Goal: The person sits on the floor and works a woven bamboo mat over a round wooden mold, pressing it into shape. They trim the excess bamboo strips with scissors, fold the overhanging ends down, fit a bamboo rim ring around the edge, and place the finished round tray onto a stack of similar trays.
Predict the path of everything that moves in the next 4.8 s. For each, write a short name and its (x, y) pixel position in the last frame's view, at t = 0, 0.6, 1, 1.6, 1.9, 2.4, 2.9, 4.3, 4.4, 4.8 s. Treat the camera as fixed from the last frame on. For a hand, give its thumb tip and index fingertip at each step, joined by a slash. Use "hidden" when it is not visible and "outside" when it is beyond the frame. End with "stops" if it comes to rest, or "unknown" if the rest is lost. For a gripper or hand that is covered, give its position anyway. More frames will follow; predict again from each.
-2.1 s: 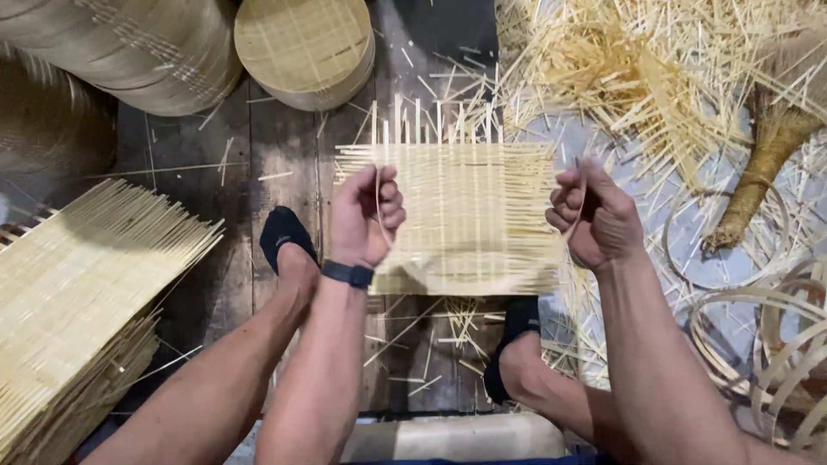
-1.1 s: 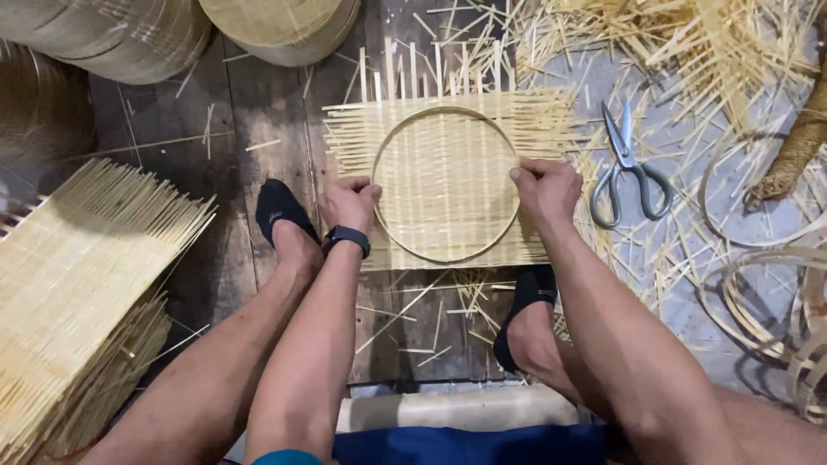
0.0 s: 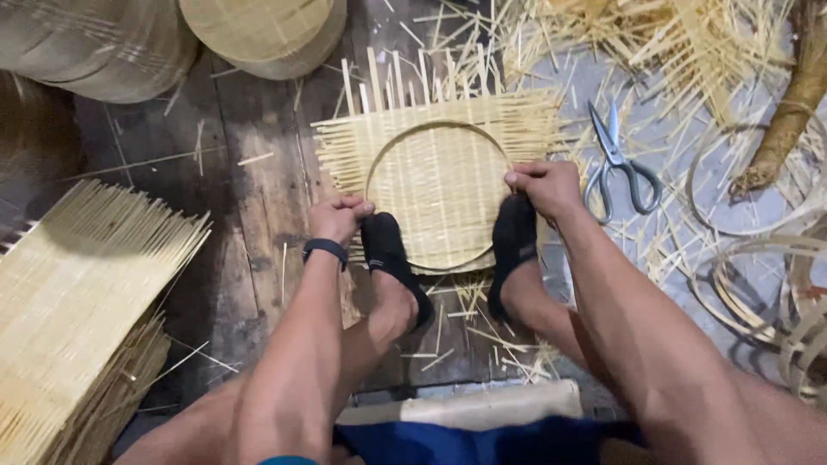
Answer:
thin bamboo rim ring: (438, 195) (457, 165) (448, 184) (445, 189) (446, 197) (438, 177) (474, 167) (468, 184) stops
woven bamboo mat: (439, 181) (453, 157) (447, 171) (445, 182) (446, 189) (440, 173) (495, 145) (481, 175) stops
round wooden mold: hidden hidden hidden hidden hidden hidden (474, 166) (469, 183) stops
large metal scissors: (618, 163) (618, 163) (618, 163) (618, 163) (618, 163) (618, 163) (618, 163) (537, 165) (541, 167) (544, 158)
left hand: (369, 204)/(362, 199) (424, 105)/(421, 105) (427, 119)/(427, 107) (425, 109)/(421, 119) (414, 118)/(408, 135) (420, 129)/(404, 128) (449, 211)/(457, 199) (492, 205)/(456, 141) (492, 207)/(461, 142) (484, 218)/(470, 144)
right hand: (510, 177)/(516, 169) (416, 256)/(407, 209) (414, 257)/(408, 213) (452, 108)/(459, 123) (471, 111)/(461, 111) (558, 86)/(545, 86) (623, 190)/(621, 188) (539, 192)/(569, 172) (547, 186)/(569, 176) (553, 177)/(571, 166)

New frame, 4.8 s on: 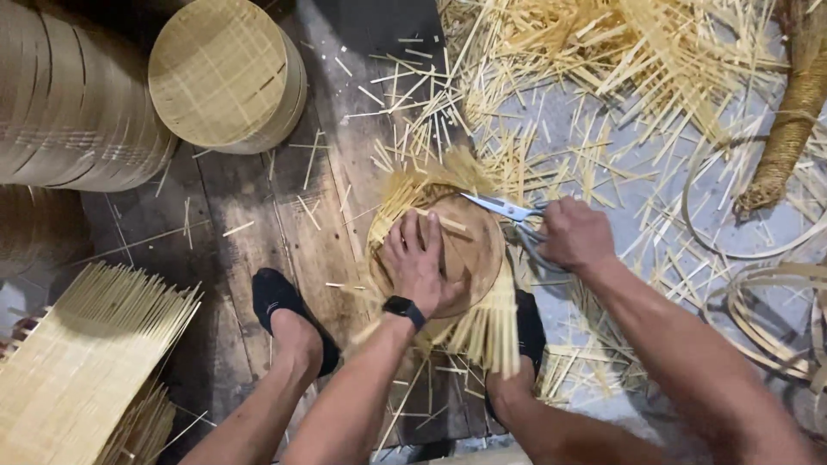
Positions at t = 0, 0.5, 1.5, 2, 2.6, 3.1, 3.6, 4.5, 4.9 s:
large metal scissors: (519, 214) (526, 211) (524, 210) (504, 199) (505, 208) (524, 212) (521, 214) (513, 212) (523, 212)
left hand: (459, 283)/(432, 215) (464, 277)/(403, 222) (449, 287)/(422, 221) (480, 248)/(420, 223) (471, 293)/(449, 236) (475, 280)/(440, 224) (467, 270)/(419, 215) (458, 290)/(441, 221) (445, 298)/(453, 230)
right hand: (532, 232)/(552, 219) (549, 233)/(563, 218) (547, 228)/(554, 203) (527, 219)/(543, 196) (538, 221)/(548, 216) (543, 214)/(552, 208) (529, 227)/(536, 209) (528, 237)/(555, 239) (549, 234)/(565, 217)

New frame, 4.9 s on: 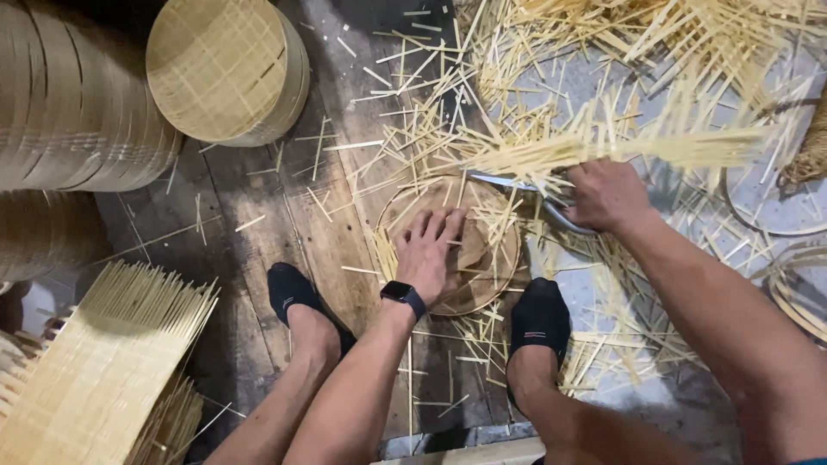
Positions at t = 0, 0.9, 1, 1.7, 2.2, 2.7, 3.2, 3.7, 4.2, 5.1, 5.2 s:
thin bamboo rim ring: (448, 243) (465, 245) (461, 250) (455, 241) (456, 235) (459, 245) (457, 253) (451, 252) (450, 254) (466, 262) (465, 262)
round wooden mold: (448, 244) (462, 249) (458, 254) (455, 241) (456, 235) (459, 245) (457, 253) (451, 252) (450, 254) (466, 262) (465, 262)
large metal scissors: (535, 187) (617, 147) (617, 147) (621, 158) (541, 195) (526, 191) (525, 197) (528, 192) (531, 186) (602, 169) (602, 169)
left hand: (457, 279)/(462, 209) (476, 203)/(477, 179) (476, 202)/(474, 177) (476, 270)/(453, 205) (459, 255)/(445, 197) (482, 265)/(453, 204) (476, 286)/(468, 220) (471, 295)/(469, 234) (464, 274)/(449, 216) (428, 193)/(421, 207) (432, 192)/(424, 202)
right hand: (563, 209)/(580, 190) (509, 231)/(523, 227) (507, 229)/(520, 230) (617, 209)/(651, 186) (553, 231)/(579, 199) (543, 211)/(570, 188) (552, 209)/(564, 192) (563, 202)/(569, 185) (552, 201)/(563, 192) (509, 217)/(515, 212) (508, 218)/(515, 217)

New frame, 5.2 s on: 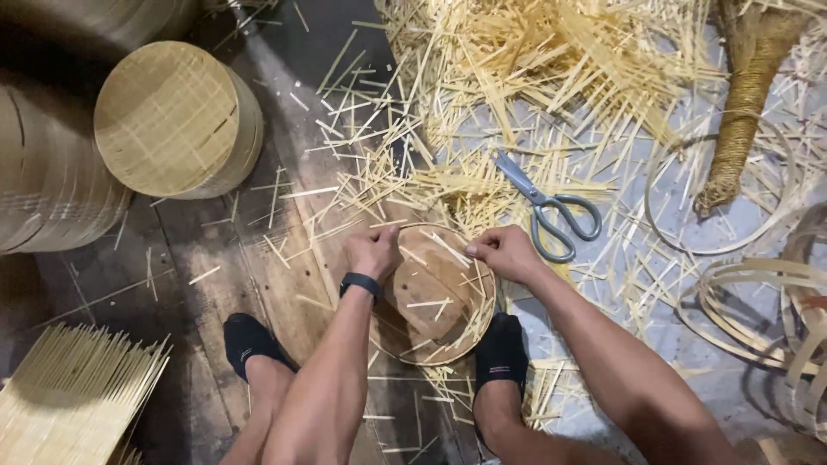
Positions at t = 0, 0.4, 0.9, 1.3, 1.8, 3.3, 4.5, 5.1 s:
thin bamboo rim ring: (430, 294) (430, 288) (421, 305) (417, 264) (407, 262) (326, 208) (85, 130) (85, 130)
woven bamboo mat: hidden hidden hidden hidden (411, 228) (360, 189) (176, 97) (176, 97)
round wooden mold: (430, 294) (433, 284) (429, 295) (423, 253) (437, 248) (582, 260) (476, 254) (392, 254)
woven bamboo mat: (71, 403) (71, 403) (71, 403) (71, 403) (71, 403) (71, 403) (71, 403) outside
left hand: (395, 228)/(388, 238) (370, 249)/(365, 246) (363, 294)/(368, 292) (407, 309)/(408, 300) (378, 296)/(372, 269) (340, 268)/(359, 251) (386, 258)/(378, 244) (259, 295)/(251, 274)
right hand: (469, 250)/(475, 249) (479, 265)/(488, 259) (491, 277)/(487, 284) (477, 282)/(477, 291) (438, 278)/(469, 225) (565, 266)/(627, 237) (522, 241)/(502, 229) (496, 256)/(489, 263)

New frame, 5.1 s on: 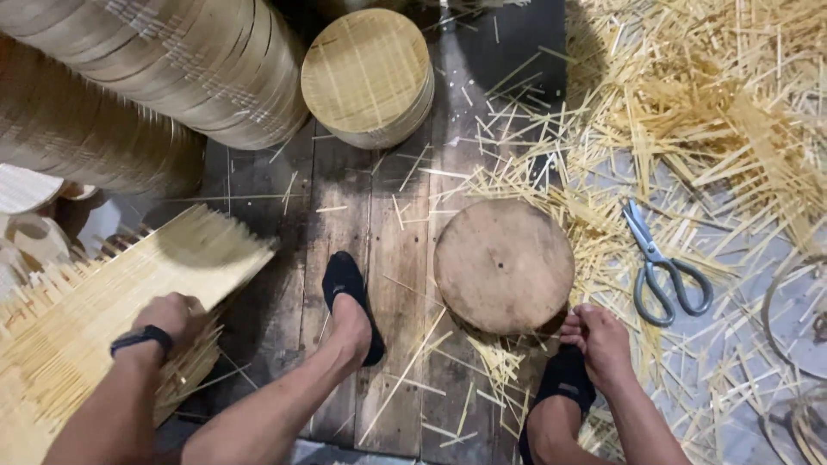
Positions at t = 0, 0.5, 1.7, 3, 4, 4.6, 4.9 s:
woven bamboo mat: (116, 316) (110, 310) (527, 269) (534, 262) (528, 266) stops
thin bamboo rim ring: (804, 316) (804, 316) (804, 316) (804, 316) outside (678, 288) (631, 231)
left hand: (386, 250)/(385, 232) (369, 273)/(368, 262) (482, 298)/(448, 261) (495, 325)/(524, 288) (602, 247)/(622, 240) (529, 262)/(552, 265) (598, 315)/(603, 294)
right hand: (587, 305)/(576, 309) (584, 305)/(574, 310) (614, 311)/(650, 294) (585, 301)/(617, 286) outside (798, 254)/(804, 210) (660, 228)/(651, 209)

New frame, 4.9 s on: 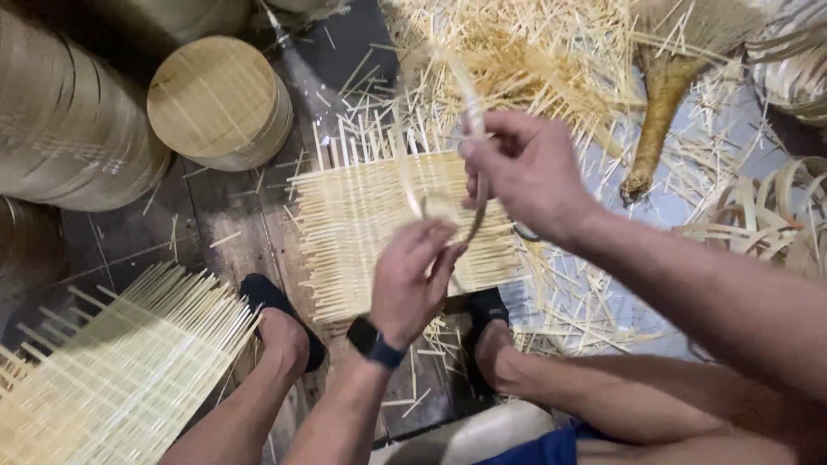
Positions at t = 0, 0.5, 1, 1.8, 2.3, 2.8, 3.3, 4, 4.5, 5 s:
thin bamboo rim ring: (442, 155) (466, 321) (444, 296) (410, 217) (413, 209) (415, 238) (396, 241) (400, 249) (406, 256) (405, 257)
left hand: (453, 241)/(451, 222) (385, 188)/(407, 251) (360, 210)/(380, 247) (290, 204)/(305, 230) (304, 228)/(325, 253) (312, 239)/(325, 256) (328, 253)/(323, 254) (337, 264)/(329, 259) (342, 270)/(335, 265) (347, 250)/(334, 246)
right hand: (467, 149)/(461, 139) (411, 263)/(415, 250) (443, 217)/(442, 204) (511, 176)/(503, 213) (512, 180)/(489, 203) (486, 172)/(492, 201) (454, 220)/(459, 211) (458, 225)/(462, 218) (461, 228)/(466, 223) (445, 242)/(456, 219)

